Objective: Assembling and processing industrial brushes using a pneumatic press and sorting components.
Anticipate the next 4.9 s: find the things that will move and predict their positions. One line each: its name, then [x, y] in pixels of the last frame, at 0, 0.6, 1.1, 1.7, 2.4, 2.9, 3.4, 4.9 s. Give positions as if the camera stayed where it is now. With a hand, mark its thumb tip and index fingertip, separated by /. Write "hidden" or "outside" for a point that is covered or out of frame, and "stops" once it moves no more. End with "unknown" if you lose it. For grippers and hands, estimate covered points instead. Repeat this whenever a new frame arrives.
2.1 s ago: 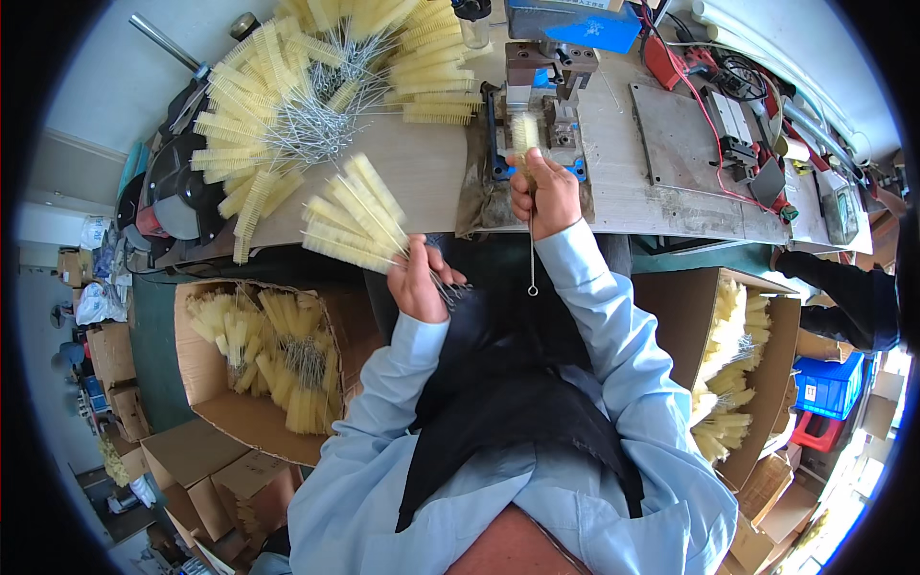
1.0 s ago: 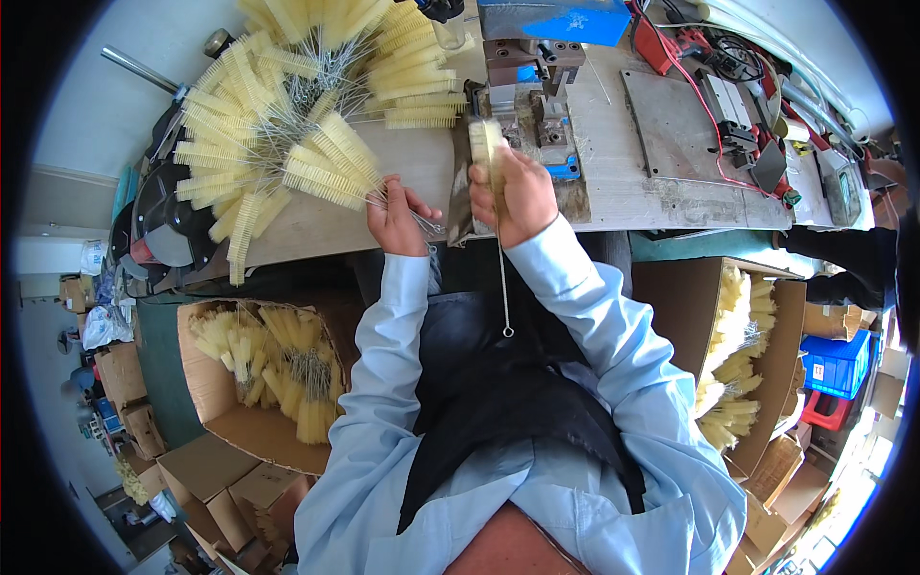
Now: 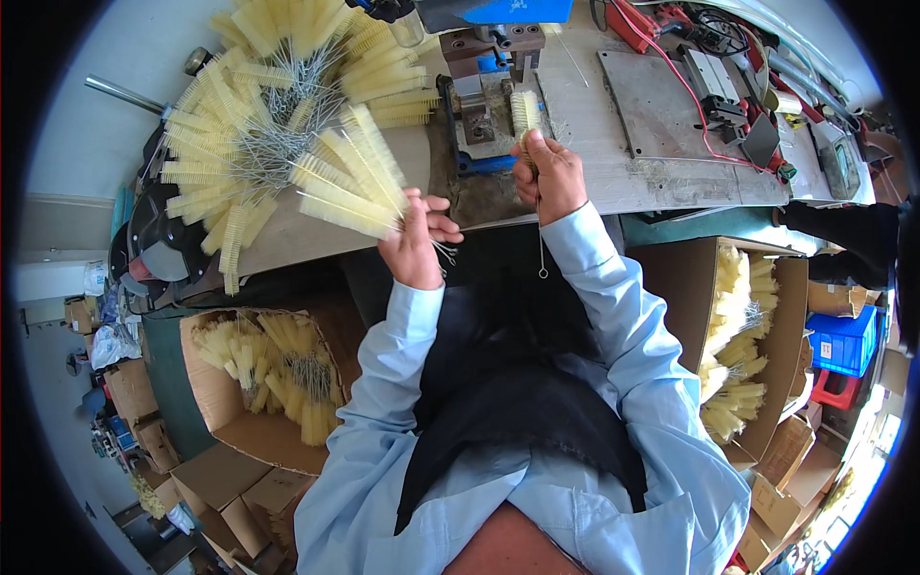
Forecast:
bunch of yellow wire-handled brushes: [359, 184] [345, 159] [351, 152] [356, 151] [351, 158] [386, 172] [367, 254] hidden
yellow wire-handled brush: [528, 124] [523, 117] [542, 138] [527, 121] [541, 111] [582, 65] stops
yellow wire-handled brush: hidden hidden hidden hidden hidden hidden [485, 135] [521, 152]
left hand: [413, 198]/[417, 191] [384, 172]/[393, 163] [385, 166]/[396, 159] [392, 170]/[403, 163] [388, 172]/[400, 163] [427, 197]/[442, 188] [422, 253]/[442, 244] unknown
right hand: [536, 130]/[517, 151] [537, 122]/[523, 145] [547, 140]/[528, 163] [544, 136]/[524, 161] [566, 124]/[551, 146] [563, 122]/[560, 124] [486, 146]/[473, 169] [533, 167]/[513, 186]

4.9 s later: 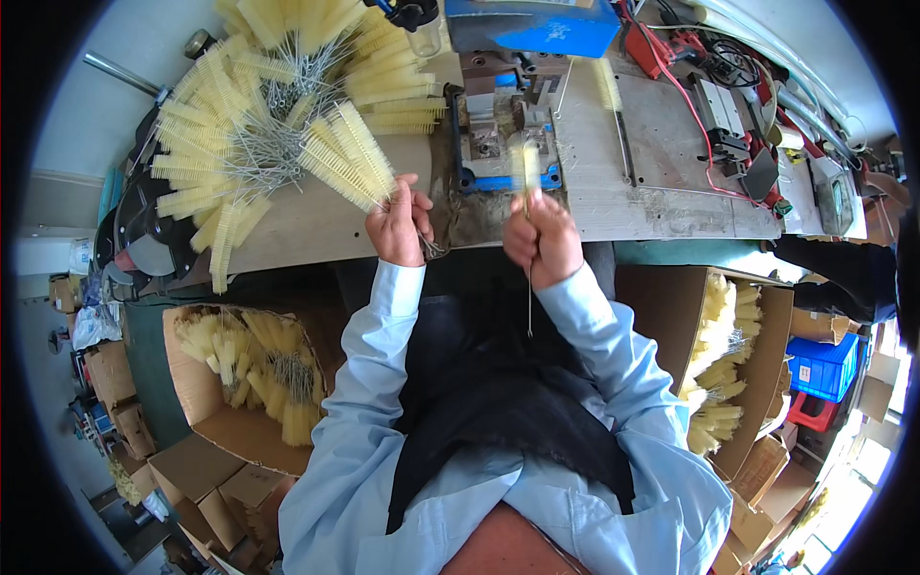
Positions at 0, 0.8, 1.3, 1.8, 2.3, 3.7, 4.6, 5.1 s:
bunch of yellow wire-handled brushes: hidden [357, 163] [359, 162] [370, 169] [372, 239] [332, 165] stops
yellow wire-handled brush: [528, 175] [540, 138] [542, 143] [583, 126] [605, 139] stops
yellow wire-handled brush: hidden hidden hidden hidden [479, 151] [516, 147] [540, 141] [542, 141]
right hand: [537, 191]/[516, 209] [547, 146]/[534, 161] [548, 145]/[539, 161] [610, 117]/[611, 109] [479, 163]/[464, 186] [523, 157]/[510, 179] [553, 148]/[539, 167] [551, 153]/[540, 170]

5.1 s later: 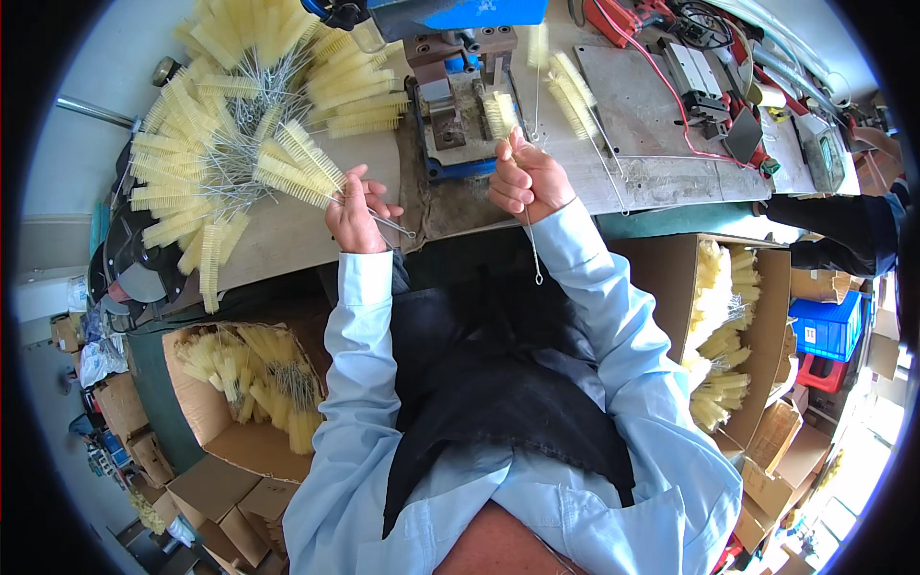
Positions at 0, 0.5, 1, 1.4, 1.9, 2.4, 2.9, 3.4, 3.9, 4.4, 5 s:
bunch of yellow wire-handled brushes: [303, 170] [334, 158] [346, 245] [307, 246] [302, 180] [300, 177] [303, 177] [388, 133] [400, 125] [352, 138] [331, 145]
yellow wire-handled brush: [503, 121] [551, 94] [545, 103] [545, 103] [545, 103] [545, 103] [545, 103] [545, 103] [545, 103] [545, 103] hidden
yellow wire-handled brush: hidden hidden [422, 147] [423, 135] [383, 123] [423, 148] [490, 125] [437, 176] [446, 204] [484, 124] [543, 109]
left hand: [349, 175]/[366, 168] [358, 186]/[377, 168] [397, 248]/[421, 236] [349, 244]/[372, 227] [340, 179]/[361, 171] [343, 181]/[364, 173] [346, 181]/[364, 172] [436, 175]/[431, 162] [451, 172]/[456, 165] [377, 171]/[396, 160] [359, 172]/[373, 162]
right hand: [518, 133]/[507, 151] [567, 93]/[575, 86] [437, 160]/[431, 179] [449, 130]/[437, 154] [446, 92]/[397, 137] [445, 157]/[431, 178] [513, 136]/[500, 156] [468, 196]/[472, 191] [479, 210]/[475, 230] [510, 135]/[506, 159] [559, 120]/[554, 135]

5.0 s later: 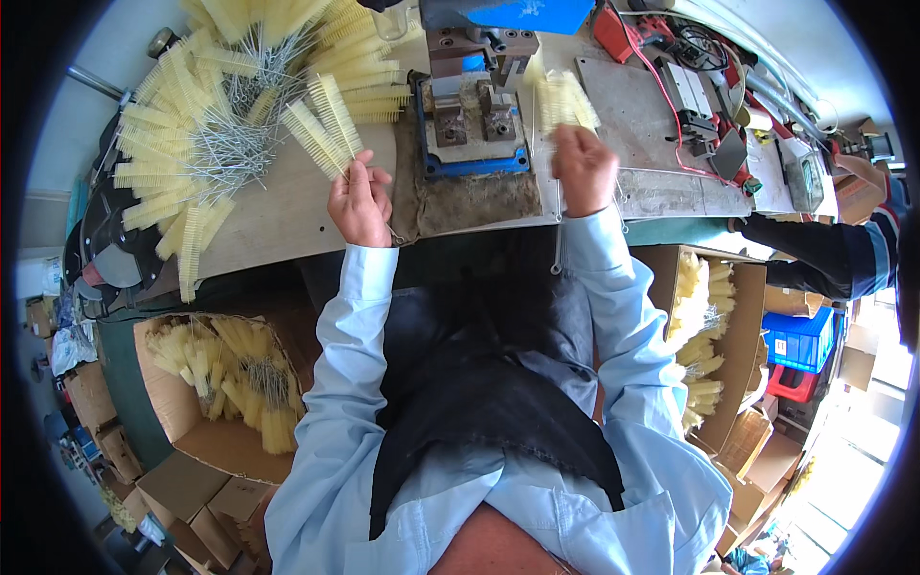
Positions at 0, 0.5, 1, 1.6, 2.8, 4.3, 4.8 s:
bunch of yellow wire-handled brushes: [328, 132] [377, 144] hidden hidden hidden hidden hidden
yellow wire-handled brush: hidden hidden [453, 132] [416, 127] [504, 121] [538, 119] [538, 119]
yellow wire-handled brush: hidden hidden [354, 203] [304, 142] [316, 142] [453, 166] [461, 149]
left hand: [355, 162]/[368, 154] [399, 188]/[418, 179] [387, 230]/[407, 211] [338, 165]/[353, 150] [347, 163]/[360, 154] [457, 203]/[485, 220] [448, 201]/[473, 219]
right hand: [559, 127]/[552, 141] [528, 127]/[532, 124] [449, 135]/[434, 161] [448, 94]/[409, 124] [513, 127]/[500, 149] [502, 155]/[493, 160] [475, 139]/[460, 157]

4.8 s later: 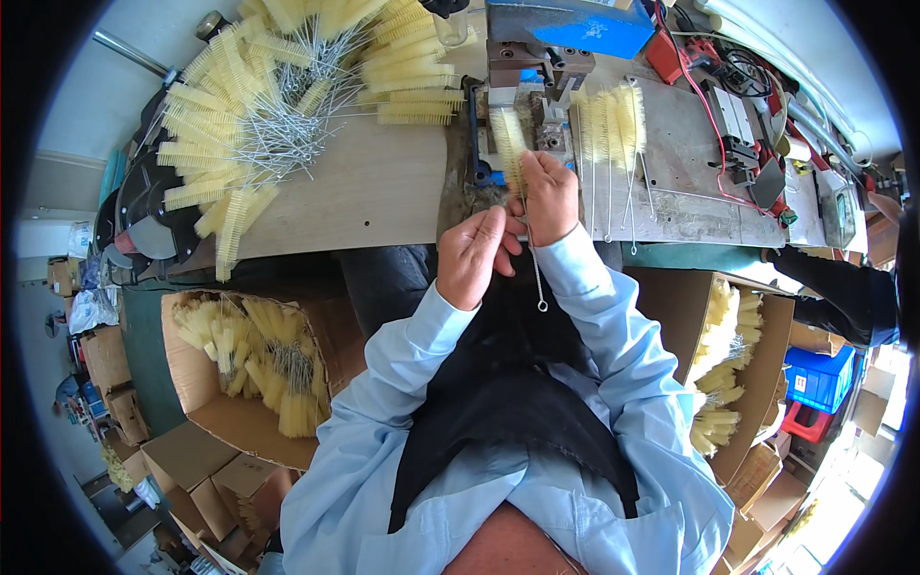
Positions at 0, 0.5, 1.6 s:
yellow wire-handled brush: [512, 158] [511, 105] [555, 136]
left hand: [496, 209]/[518, 228] [401, 166]/[428, 168] [393, 163]/[411, 161]
right hand: [526, 150]/[510, 167] [552, 113]/[494, 139] [563, 141]/[545, 165]

